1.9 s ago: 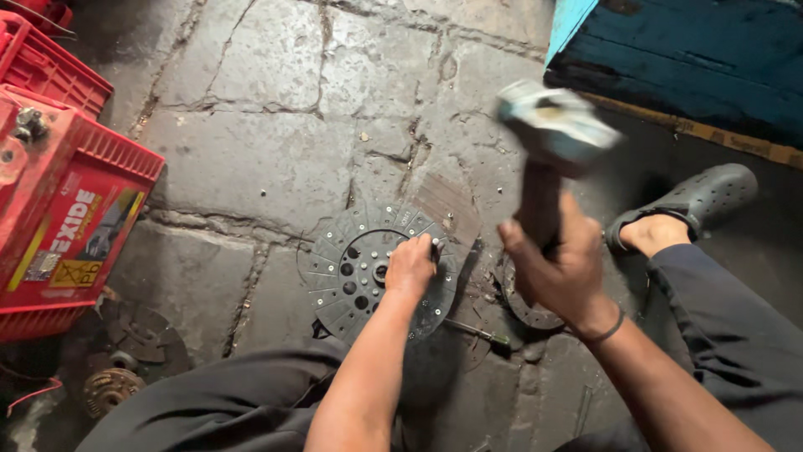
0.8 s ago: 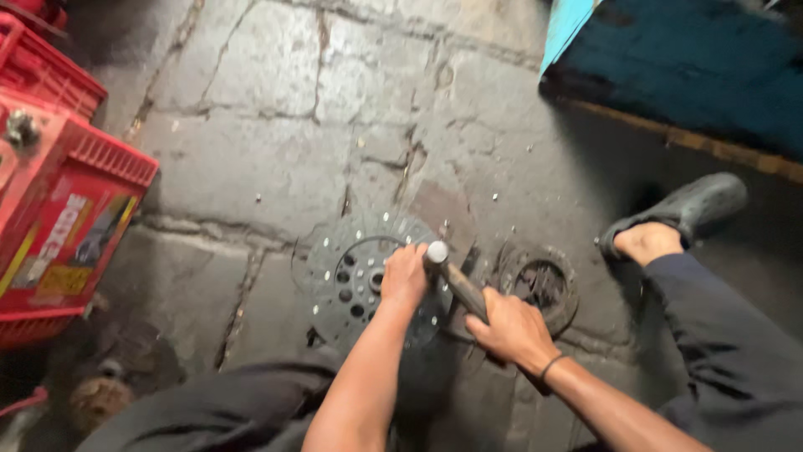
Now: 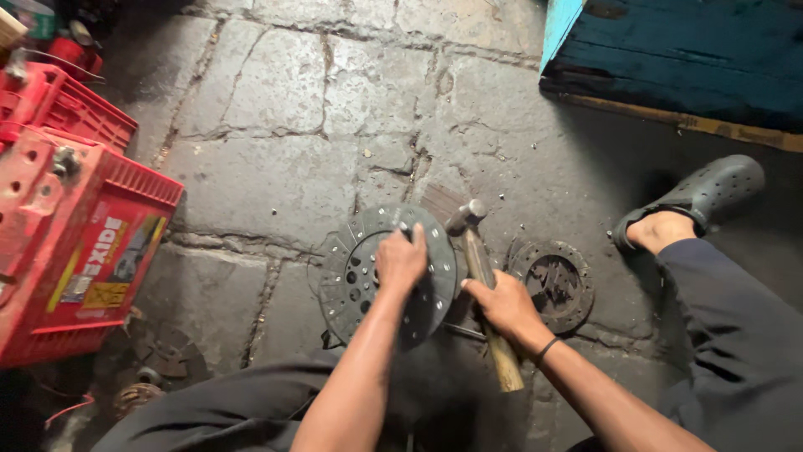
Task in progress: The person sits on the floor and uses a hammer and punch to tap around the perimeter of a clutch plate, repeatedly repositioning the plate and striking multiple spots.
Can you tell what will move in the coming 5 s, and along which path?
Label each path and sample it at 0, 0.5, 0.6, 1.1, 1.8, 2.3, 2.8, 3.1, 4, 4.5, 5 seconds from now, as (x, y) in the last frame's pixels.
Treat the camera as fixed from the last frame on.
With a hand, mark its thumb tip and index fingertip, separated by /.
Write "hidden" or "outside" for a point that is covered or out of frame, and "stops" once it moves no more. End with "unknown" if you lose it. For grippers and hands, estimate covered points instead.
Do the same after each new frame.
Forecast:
wooden-handled hammer: (482, 270) (541, 259) (541, 261) (491, 240) (454, 229) (446, 235) (464, 223) (474, 220) (495, 247) (468, 256) (472, 268)
grey riveted clutch plate: (386, 274) (399, 192) (412, 190) (414, 210) (408, 208) (407, 208) (409, 207) (436, 215) (398, 267) (385, 295) (381, 293)
small steel punch: (404, 231) (355, 152) (368, 150) (384, 178) (376, 176) (369, 177) (370, 179) (404, 204) (321, 230) (300, 282) (293, 278)
left hand: (419, 227)/(406, 239) (368, 140)/(390, 161) (384, 141)/(412, 159) (397, 170)/(415, 189) (386, 166)/(402, 181) (381, 170)/(399, 181) (383, 170)/(400, 180) (406, 187)/(421, 197) (326, 217)/(332, 227) (308, 273)/(315, 286) (307, 272)/(306, 289)
right hand: (468, 284)/(482, 293) (524, 279)/(534, 289) (526, 289)/(542, 286) (473, 248)/(486, 263) (443, 236)/(463, 250) (439, 238)/(457, 252) (437, 238)/(449, 239) (435, 238)/(462, 226) (477, 255)/(483, 257) (454, 262)/(458, 270) (462, 263)/(463, 272)

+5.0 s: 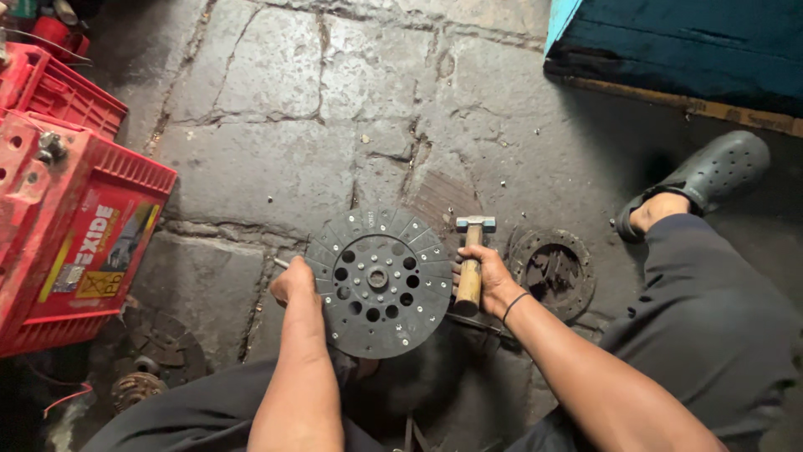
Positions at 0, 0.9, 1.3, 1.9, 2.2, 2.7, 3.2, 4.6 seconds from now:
wooden-handled hammer: (472, 254) (485, 258) (462, 275) (461, 279) (459, 279) (462, 281) (487, 244) (544, 175)
small steel punch: (287, 265) (294, 267) (294, 279) (408, 225) (415, 227) (431, 235) (442, 238) (444, 243)
left hand: (302, 259)/(301, 276) (307, 255)/(306, 276) (304, 265)/(308, 287) (428, 224)/(423, 227) (434, 227)/(426, 227) (445, 236)/(430, 236) (441, 240)/(433, 235) (442, 248)/(436, 240)
right hand: (462, 249)/(463, 258) (479, 246)/(471, 256) (440, 285)/(455, 288) (443, 284)/(454, 293) (441, 286)/(452, 294) (444, 292)/(458, 296) (472, 277)/(491, 264) (495, 230)/(513, 223)

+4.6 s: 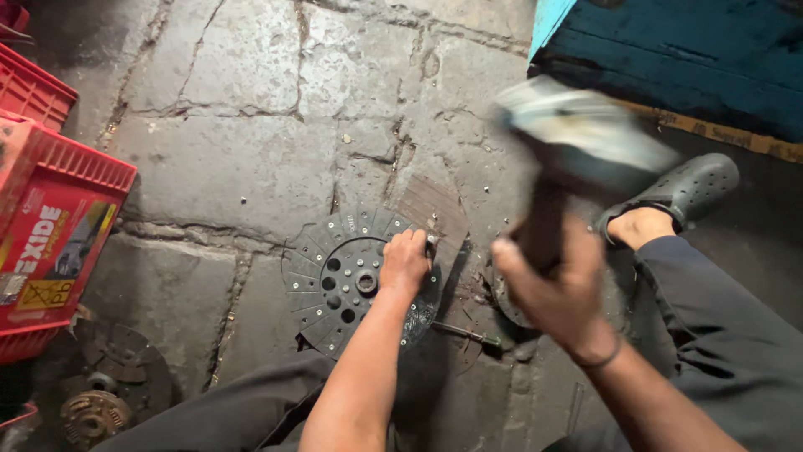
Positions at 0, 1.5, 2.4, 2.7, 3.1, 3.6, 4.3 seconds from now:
wooden-handled hammer: (555, 188) (569, 196) (482, 281) (482, 287) (515, 263) (447, 268) (419, 251)
grey riveted clutch plate: (365, 282) (365, 282) (365, 282) (364, 286) (346, 264) (356, 246) (345, 239)
small steel punch: (430, 246) (430, 248) (427, 246) (419, 244) (327, 192) (317, 210) (296, 211)
left hand: (428, 252)/(422, 244) (425, 255)/(421, 246) (434, 242)/(417, 244) (427, 239)/(413, 243) (353, 179)/(354, 206) (333, 194)/(352, 210) (308, 195)/(331, 212)
right hand: (500, 245)/(520, 238) (486, 238)/(507, 238) (470, 306)/(477, 302) (466, 307)/(473, 306) (497, 292)/(505, 287) (436, 304)/(456, 288) (414, 255)/(423, 267)

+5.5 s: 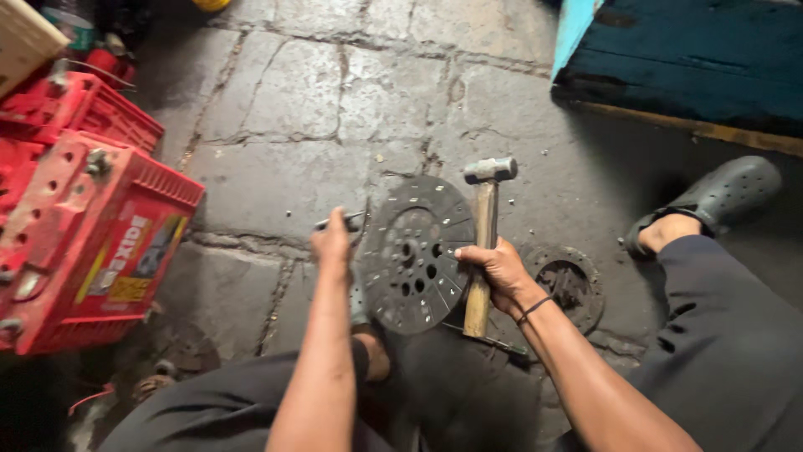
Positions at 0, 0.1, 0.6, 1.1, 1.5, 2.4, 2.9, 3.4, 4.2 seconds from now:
wooden-handled hammer: (483, 230) (485, 229) (486, 242) (487, 240) (483, 250) (480, 290) (489, 251) (477, 282) (481, 288)
grey riveted clutch plate: (415, 254) (403, 257) (393, 280) (402, 282) (401, 282) stops
small steel punch: (336, 222) (325, 229) (327, 269) (336, 278) (334, 279) (422, 248) (441, 252) (445, 256) (447, 262)
left hand: (341, 209)/(347, 224) (325, 215)/(340, 227) (320, 263)/(329, 265) (329, 271)/(337, 274) (333, 268)/(335, 285) (437, 246)/(426, 250) (446, 248)/(435, 250) (444, 255)/(438, 250) (444, 265)/(443, 256)
right hand: (459, 253)/(467, 250) (465, 255)/(465, 246) (473, 235)/(470, 241) (475, 231)/(473, 241) (462, 259)/(472, 260) (461, 302)/(476, 307) (470, 273)/(485, 264) (474, 304)/(482, 285) (482, 315)/(488, 299)

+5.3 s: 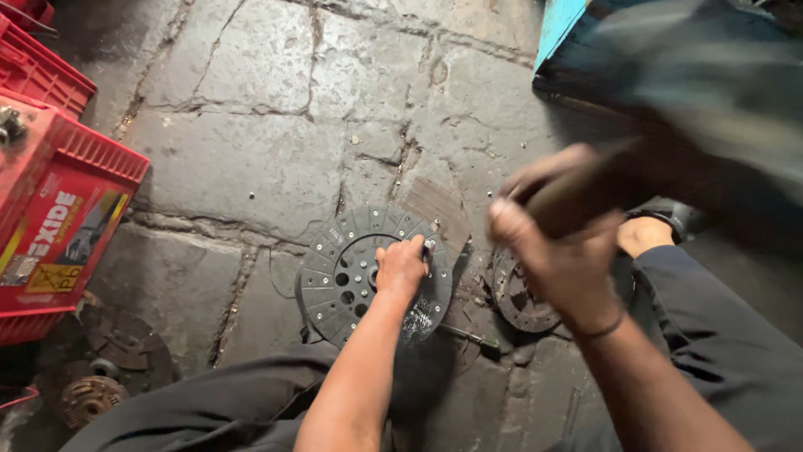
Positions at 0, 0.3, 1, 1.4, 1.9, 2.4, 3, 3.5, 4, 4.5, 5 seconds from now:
wooden-handled hammer: (621, 163) (469, 270) (551, 258) (483, 279) (457, 288) (469, 249) (420, 237) (395, 243) (394, 261) (402, 243) (465, 232)
grey riveted clutch plate: (375, 276) (375, 276) (375, 276) (375, 276) (369, 278) (336, 244) (344, 235) (339, 233) (336, 237) (355, 236) (411, 241)
small steel punch: (428, 250) (427, 246) (424, 250) (421, 251) (413, 245) (318, 181) (304, 209) (294, 207) (289, 215) (315, 207) (350, 213)
left hand: (424, 262)/(418, 252) (423, 255)/(420, 248) (419, 258)/(414, 250) (425, 254)/(414, 252) (419, 244)/(405, 247) (336, 172)/(340, 192) (314, 197)/(335, 211) (307, 198)/(328, 212) (299, 201)/(319, 217) (328, 198)/(342, 212) (351, 195)/(362, 209)
right hand: (500, 213)/(524, 196) (467, 299)/(476, 279) (471, 254)/(484, 248) (482, 313)/(487, 307) (436, 305)/(439, 304) (447, 266)/(429, 260) (402, 275)/(414, 258) (385, 280)/(391, 262) (388, 289)/(404, 267) (377, 265)/(389, 254) (433, 246)/(440, 243)

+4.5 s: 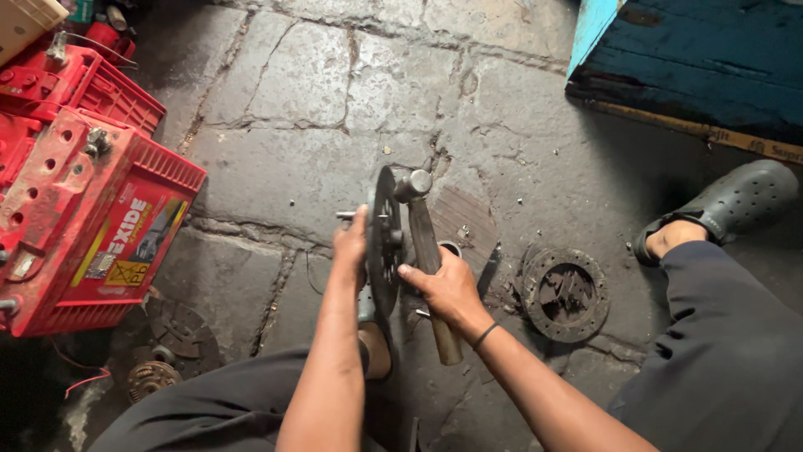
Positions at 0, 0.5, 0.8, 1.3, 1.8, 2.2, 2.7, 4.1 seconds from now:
wooden-handled hammer: (427, 249) (490, 240) (495, 241) (483, 261) (481, 260) (479, 278) (480, 283) (509, 266)
grey riveted clutch plate: (385, 242) (437, 248) (413, 269) (397, 291) (397, 289) (400, 288) (399, 282) (397, 279)
small steel punch: (351, 216) (382, 222) (339, 223) (332, 255) (330, 261) (355, 237) (434, 248) (457, 248)
left hand: (362, 208)/(376, 221) (383, 205)/(394, 218) (345, 218)/(350, 230) (325, 246)/(329, 250) (324, 249)/(330, 252) (368, 230)/(357, 242) (450, 246)/(435, 247) (459, 255)/(453, 249)
right hand: (402, 269)/(415, 260) (459, 253)/(466, 250) (475, 260)/(481, 255) (464, 273)/(473, 273) (464, 267)/(472, 271) (458, 288)/(471, 294) (459, 294)/(473, 302) (503, 294)/(516, 280)

